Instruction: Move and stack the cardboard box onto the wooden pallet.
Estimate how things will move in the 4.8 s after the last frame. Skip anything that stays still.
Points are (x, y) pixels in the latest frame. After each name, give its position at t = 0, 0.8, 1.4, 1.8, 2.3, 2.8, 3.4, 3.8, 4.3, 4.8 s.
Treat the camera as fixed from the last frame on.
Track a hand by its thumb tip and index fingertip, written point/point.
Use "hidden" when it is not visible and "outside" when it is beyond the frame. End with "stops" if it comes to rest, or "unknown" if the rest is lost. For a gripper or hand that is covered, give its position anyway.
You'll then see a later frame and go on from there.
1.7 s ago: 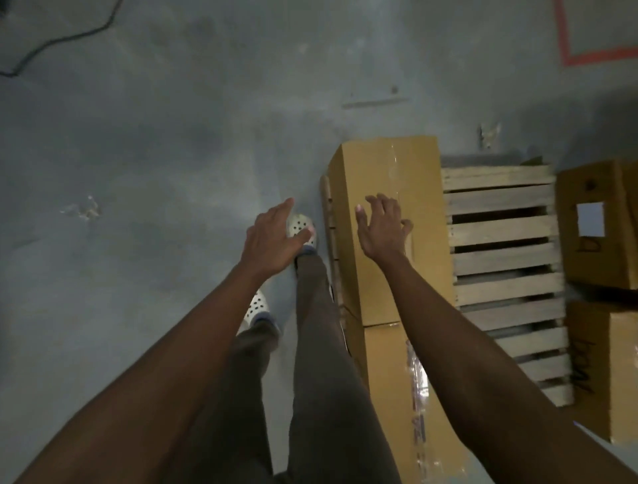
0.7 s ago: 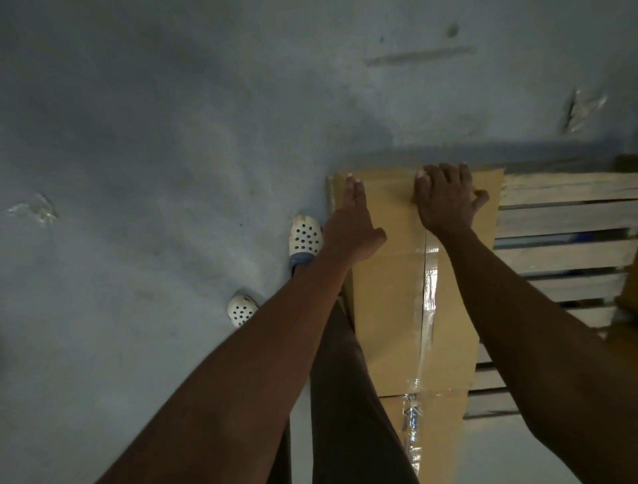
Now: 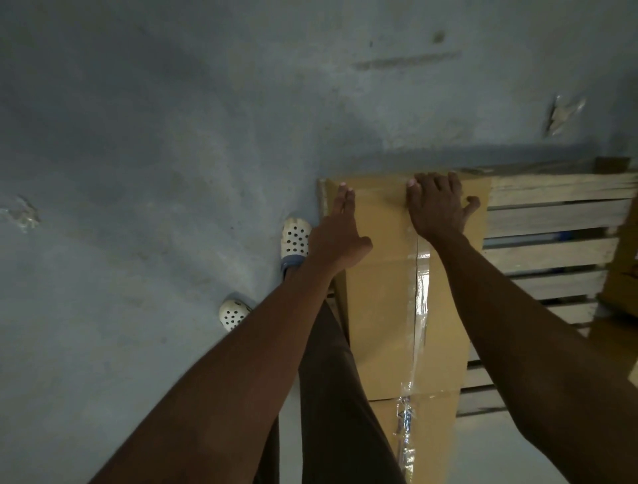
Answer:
tan cardboard box with clear tape: (411, 289) (410, 300) (409, 305) (409, 305) (409, 316) stops
left hand: (366, 240)/(349, 187) (364, 255)/(351, 201) (362, 265)/(351, 209) (360, 265)/(350, 209) (333, 303)/(319, 250) outside outside outside outside outside
right hand: (415, 182)/(419, 179) (415, 196)/(419, 192) (415, 205)/(419, 199) (415, 204)/(420, 195) (396, 255)/(413, 233) outside outside outside outside outside

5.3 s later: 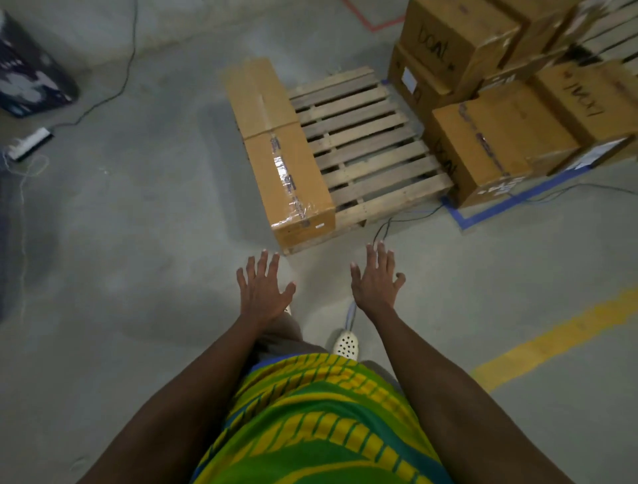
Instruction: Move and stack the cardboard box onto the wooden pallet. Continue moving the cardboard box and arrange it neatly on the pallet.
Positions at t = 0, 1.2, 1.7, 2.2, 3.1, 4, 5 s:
cardboard box with Flipkart tape: (287, 182) (292, 196) (292, 195) (292, 195) (291, 195) (284, 182) (284, 182)
left hand: (292, 283)/(275, 256) (306, 262)/(298, 246) (302, 261)/(297, 245) (301, 261)/(297, 245) (297, 260)/(295, 245) (306, 294)/(291, 267) (467, 160)/(456, 168)
right hand: (356, 264)/(370, 247) (318, 255)/(322, 239) (313, 254)/(319, 237) (311, 256)/(319, 237) (318, 251)/(329, 233) (352, 282)/(372, 260) (499, 171)/(508, 169)

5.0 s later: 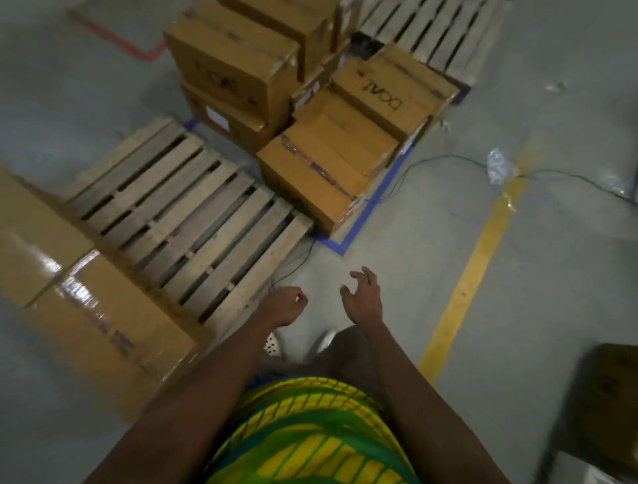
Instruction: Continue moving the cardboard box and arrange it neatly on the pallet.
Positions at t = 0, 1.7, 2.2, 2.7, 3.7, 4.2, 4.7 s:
cardboard box with blue tape and white labels: (314, 178) (337, 182) (291, 223) (164, 179) (106, 181) (98, 189) (91, 189)
left hand: (306, 296)/(298, 308) (293, 165)/(297, 177) (205, 204)/(216, 218) (59, 175)/(67, 181) (118, 221)/(126, 228) (109, 228)/(115, 233) (109, 235)/(109, 236)
right hand: (342, 290)/(350, 278) (338, 118)/(354, 117) (263, 150)/(291, 146) (113, 94)/(140, 90) (151, 196)/(157, 176) (148, 197)/(141, 176) (147, 201)/(141, 180)

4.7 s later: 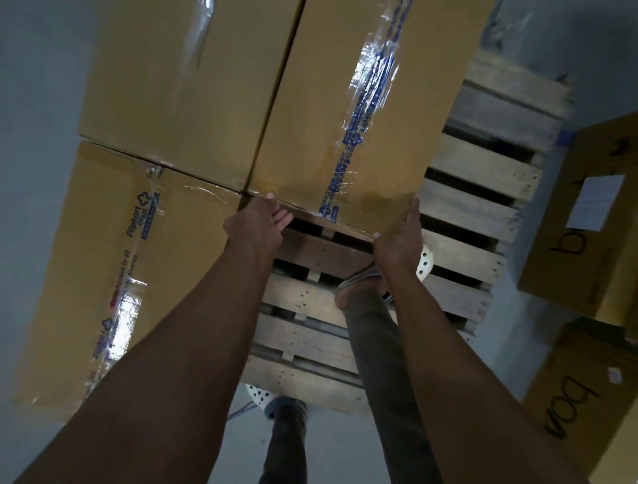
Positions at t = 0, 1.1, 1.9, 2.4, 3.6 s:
left hand: (280, 205)/(280, 205) (187, 178)/(178, 172) (141, 154)/(81, 130) (146, 156)/(81, 130) (269, 243)/(271, 205)
right hand: (377, 235)/(419, 198) (245, 238)/(233, 189) (218, 250)/(229, 187) (221, 246)/(230, 186) (303, 263)/(316, 211)

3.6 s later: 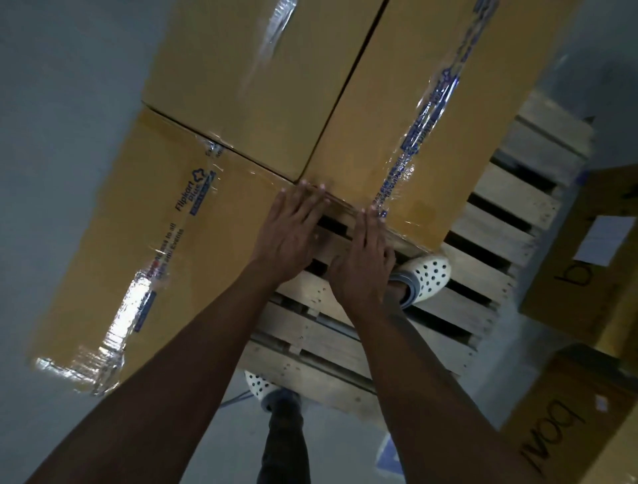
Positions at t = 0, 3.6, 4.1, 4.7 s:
cardboard box with small red mark: (573, 424) outside (358, 478) (339, 414)
left hand: (315, 234)/(321, 198) outside outside (281, 424)/(274, 389)
right hand: (345, 258)/(367, 210) outside outside (371, 421)/(389, 414)

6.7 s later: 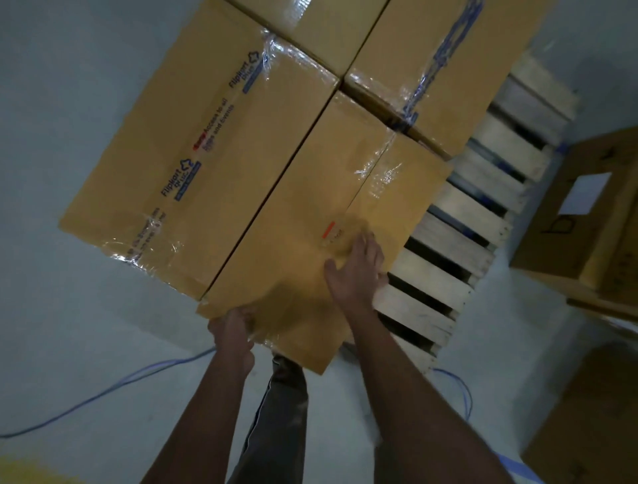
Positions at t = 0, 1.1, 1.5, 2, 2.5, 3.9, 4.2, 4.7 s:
cardboard box with small red mark: (329, 230) (336, 231) (337, 226) (336, 224) (331, 226) (352, 228) (333, 230) (333, 230)
left hand: (254, 312)/(246, 312) (247, 311)/(237, 305) (231, 294)/(237, 287) (236, 311)/(205, 290) (266, 263)/(238, 239) (404, 142)/(410, 92) (387, 184)/(398, 133) (472, 465)/(491, 347)
right hand: (331, 258)/(361, 233) (353, 121)/(383, 103) (339, 161)/(368, 131) (342, 163)/(368, 126) (350, 170)/(373, 140) (433, 154)/(457, 134) (443, 189)/(469, 173) outside

